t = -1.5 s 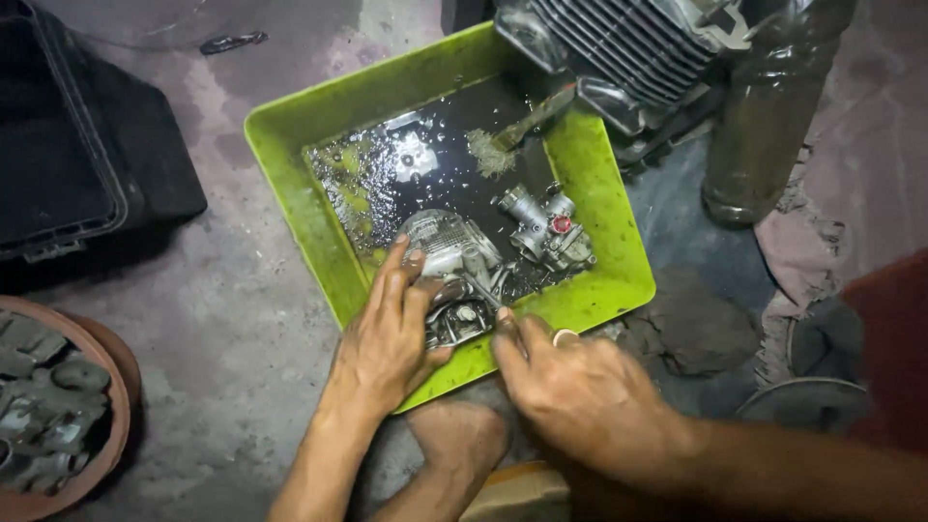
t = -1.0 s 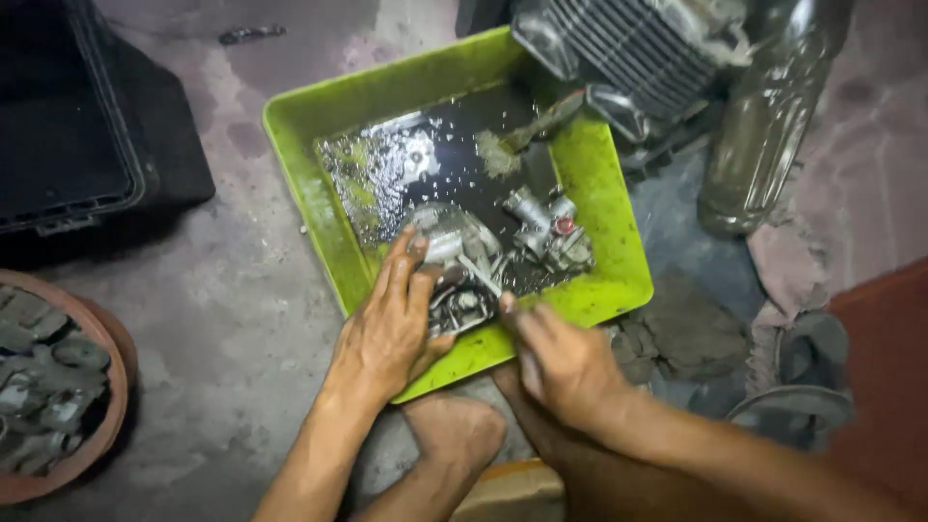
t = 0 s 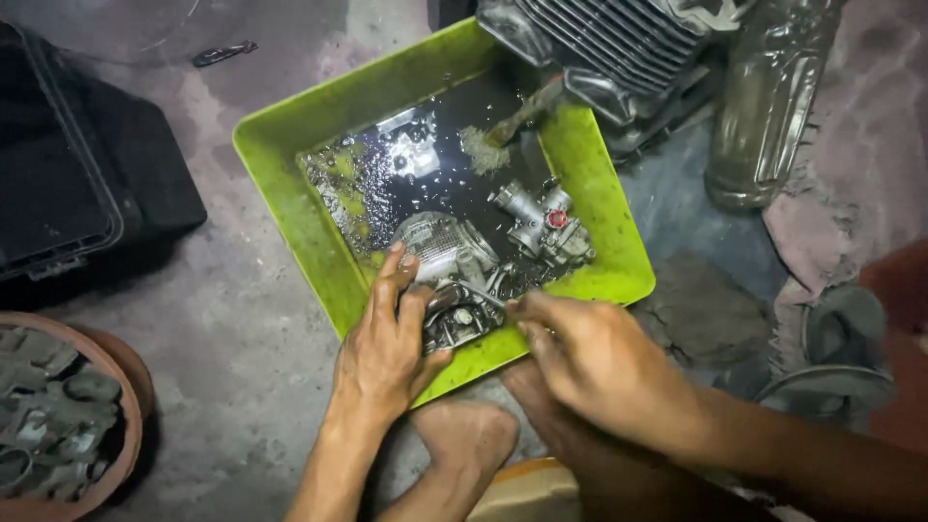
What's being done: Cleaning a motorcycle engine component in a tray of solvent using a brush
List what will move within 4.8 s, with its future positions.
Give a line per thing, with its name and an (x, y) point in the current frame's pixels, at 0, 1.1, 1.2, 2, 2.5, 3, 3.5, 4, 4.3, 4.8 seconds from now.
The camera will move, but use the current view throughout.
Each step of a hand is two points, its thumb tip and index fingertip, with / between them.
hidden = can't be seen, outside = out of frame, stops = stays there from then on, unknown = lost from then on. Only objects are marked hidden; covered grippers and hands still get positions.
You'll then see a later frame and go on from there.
green-handled screwdriver: (500, 303) (522, 311) (511, 298) (524, 311) (516, 301) (534, 304) (524, 274) (548, 296) stops
paintbrush with yellow ferrule: (508, 128) (508, 128) (508, 128) (508, 128) (508, 128) (508, 128) (508, 128) (508, 128) (491, 109) (556, 232)
left hand: (450, 356)/(428, 302) (456, 355)/(429, 292) (456, 355)/(427, 294) (451, 356)/(428, 301) (456, 348)/(423, 293) (450, 358)/(431, 308) (458, 354)/(422, 290) (464, 348)/(417, 288) (476, 352)/(416, 284) (474, 346)/(412, 275)
right hand: (527, 333)/(512, 326) (530, 320)/(516, 306) (524, 319)/(513, 314) (542, 333)/(517, 319) (531, 323)/(504, 307) (571, 316)/(557, 312) (551, 301)/(537, 279) (510, 174)/(539, 179) (481, 133)/(484, 111) (494, 236)/(487, 210)

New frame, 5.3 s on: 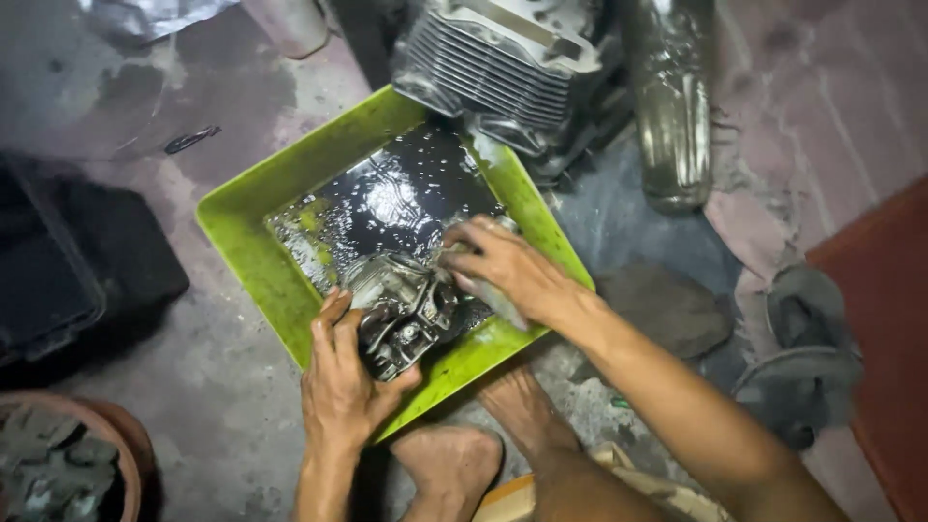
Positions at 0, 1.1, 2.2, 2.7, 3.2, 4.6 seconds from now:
paintbrush with yellow ferrule: (480, 286) (463, 236) (444, 266) (450, 239) (442, 243) (370, 184)
left hand: (422, 370)/(363, 313) (358, 383)/(350, 242) (445, 354)/(300, 284) (442, 388)/(323, 286) (432, 367)/(328, 279) (393, 369)/(329, 286)
right hand: (460, 271)/(443, 264) (423, 254)/(430, 239) (418, 293)/(419, 274) (421, 259)/(411, 239) (408, 271)/(402, 259) (514, 258)/(516, 229)

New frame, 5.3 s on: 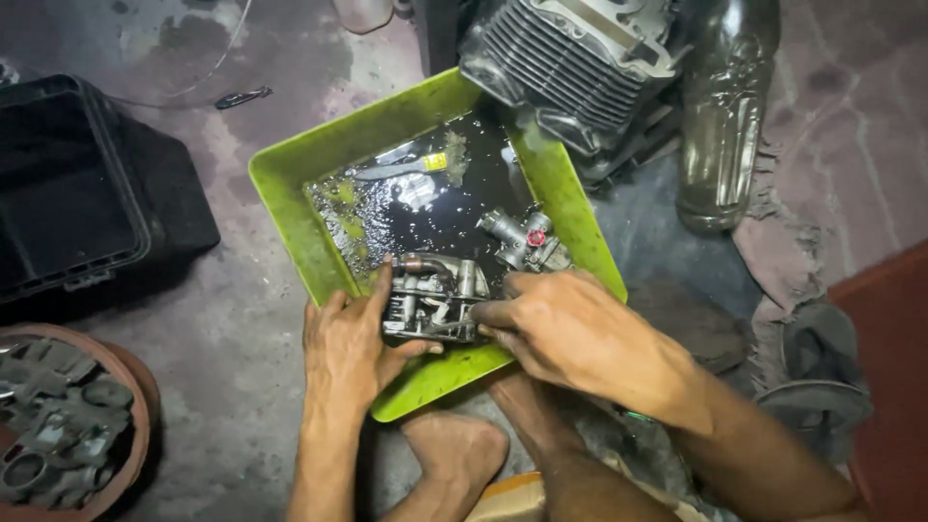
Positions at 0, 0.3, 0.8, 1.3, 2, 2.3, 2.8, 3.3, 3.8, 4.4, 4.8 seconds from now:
green-handled screwdriver: (484, 325) (475, 324) (463, 324) hidden hidden hidden hidden (438, 262) (429, 280) (427, 285) (424, 273)
right hand: (505, 342)/(503, 335) (500, 339)/(514, 342) (486, 359)/(464, 345) (444, 346)/(468, 346) (445, 335)/(473, 336) (462, 342)/(462, 347) (464, 292)/(451, 305) (467, 273)/(423, 267) (444, 270)/(451, 258) (449, 268)/(455, 264) (443, 256)/(451, 249)

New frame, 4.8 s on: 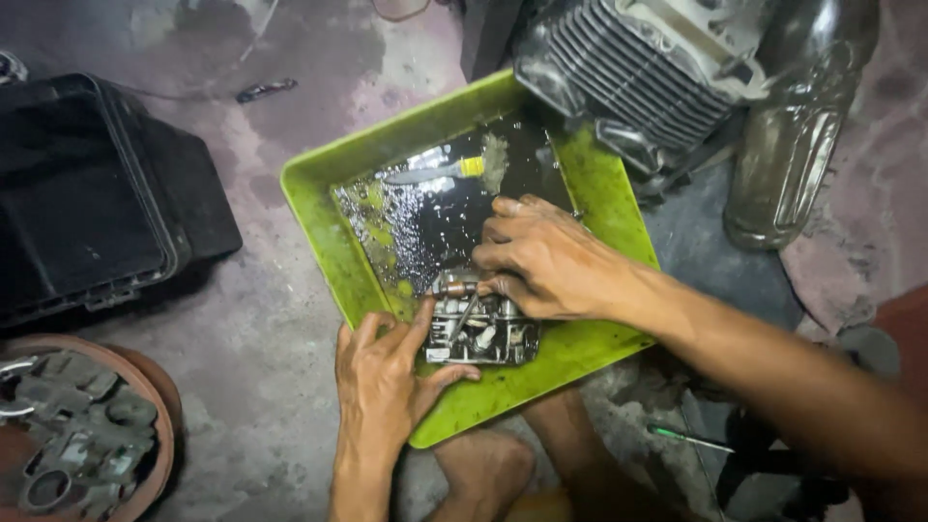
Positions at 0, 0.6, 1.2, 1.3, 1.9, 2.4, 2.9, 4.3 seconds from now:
metal engine cylinder head: (480, 319) (481, 320) (489, 323) (488, 322) (483, 318) (476, 326) (492, 337) (458, 321)
green-handled screwdriver: (473, 307) (477, 308) (507, 286) (508, 255) (532, 239) stops
paintbrush with yellow ferrule: (454, 170) (454, 170) (454, 170) (454, 170) (450, 198) (523, 166) (567, 306) (560, 391)
left hand: (478, 380)/(433, 300) (478, 378)/(432, 300) (477, 379)/(434, 301) (479, 381)/(430, 302) (464, 308)/(446, 291) (456, 350)/(432, 381) (529, 415)/(435, 301) (504, 360)/(402, 303)
right hand: (488, 283)/(496, 275) (495, 290)/(497, 283) (501, 286)/(512, 289) (519, 248)/(513, 239) (474, 199)/(462, 180) (508, 190)/(507, 172) (532, 324)/(530, 304) (536, 389)/(531, 369)

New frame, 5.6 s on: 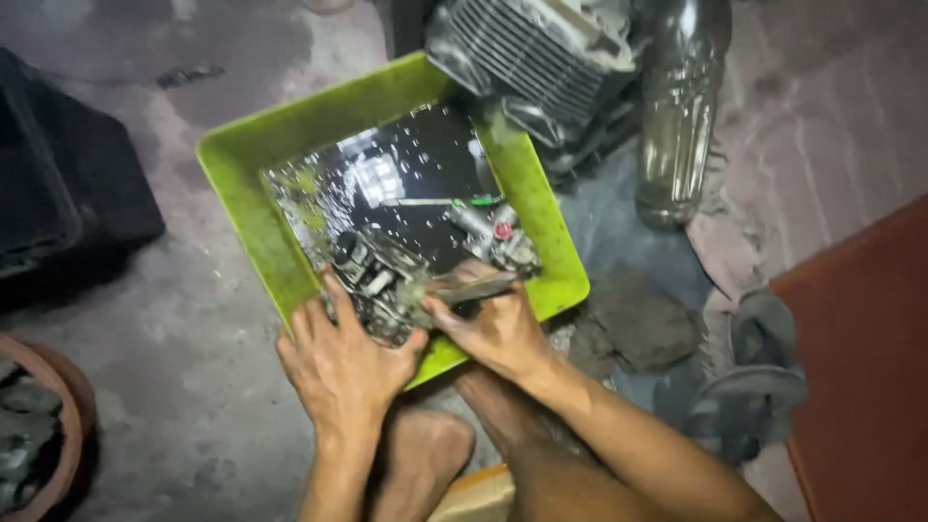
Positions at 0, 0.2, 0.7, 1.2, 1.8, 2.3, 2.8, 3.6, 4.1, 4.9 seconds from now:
metal engine cylinder head: (381, 286) (379, 289) (386, 287) (393, 293) (394, 298) (395, 297) (397, 295) (398, 297) (402, 295) (387, 295)
green-handled screwdriver: (447, 202) (447, 202) (447, 202) (417, 202) (469, 270) (468, 273) (469, 273) (478, 275) (483, 274) (453, 304)
paintbrush with yellow ferrule: (464, 290) (496, 294) (483, 298) (456, 304) (456, 304) (456, 304) (456, 304) (456, 304) (456, 304) hidden
left hand: (426, 329)/(321, 267) (431, 323)/(325, 276) (421, 344)/(323, 265) (432, 336)/(332, 276) (428, 332)/(330, 269) (429, 337)/(334, 270) (427, 340)/(337, 275) (432, 344)/(336, 279) (430, 341)/(340, 278) (432, 341)/(332, 278)
right hand: (429, 297)/(432, 293) (465, 299)/(473, 294) (502, 302)/(500, 298) (432, 212)/(435, 201) (500, 294)/(481, 272) (514, 288)/(489, 277) (503, 280)/(477, 279) (521, 298)/(483, 279) (512, 289)/(490, 281) (507, 318)/(480, 290)

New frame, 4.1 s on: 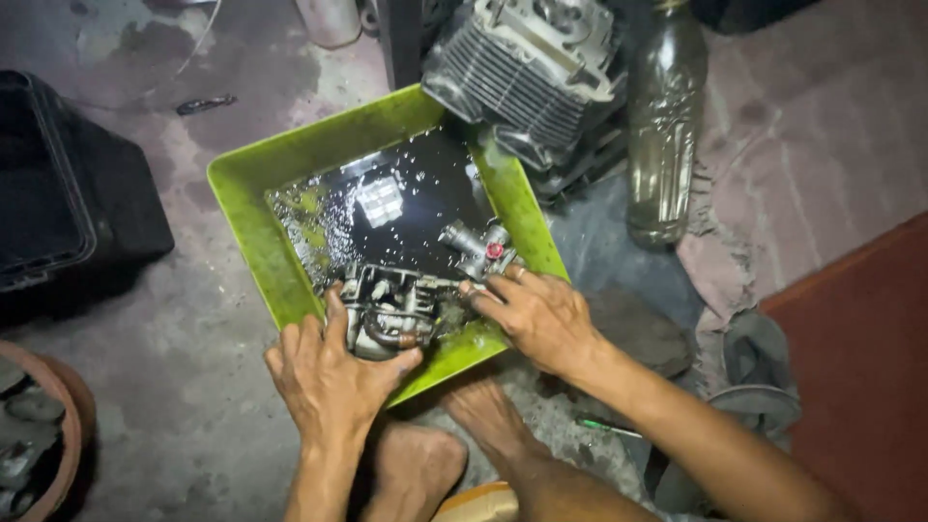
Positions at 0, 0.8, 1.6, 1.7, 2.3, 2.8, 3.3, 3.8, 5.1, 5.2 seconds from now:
metal engine cylinder head: (392, 309) (377, 309) (371, 312) (369, 311) (360, 317) (364, 309) (364, 317) (364, 316) (382, 305) (382, 307)
green-handled screwdriver: (464, 287) (443, 312) (390, 326) (377, 327) (391, 319) (377, 298) (388, 271) hidden hidden hidden
left hand: (419, 354)/(332, 292) (420, 353)/(323, 292) (430, 338)/(312, 307) (427, 338)/(307, 308) (395, 335)/(308, 311) (423, 337)/(308, 305) (423, 345)/(308, 312) (413, 340)/(318, 308) (420, 332)/(324, 298) (418, 333)/(323, 298)
right hand: (498, 304)/(475, 295) (490, 331)/(464, 303) (449, 355)/(424, 322) (442, 356)/(410, 321) (465, 346)/(448, 318) (454, 280)/(419, 254) (402, 213)/(431, 223) (455, 305)/(452, 268) (448, 310)/(443, 305) (461, 306)/(456, 309)

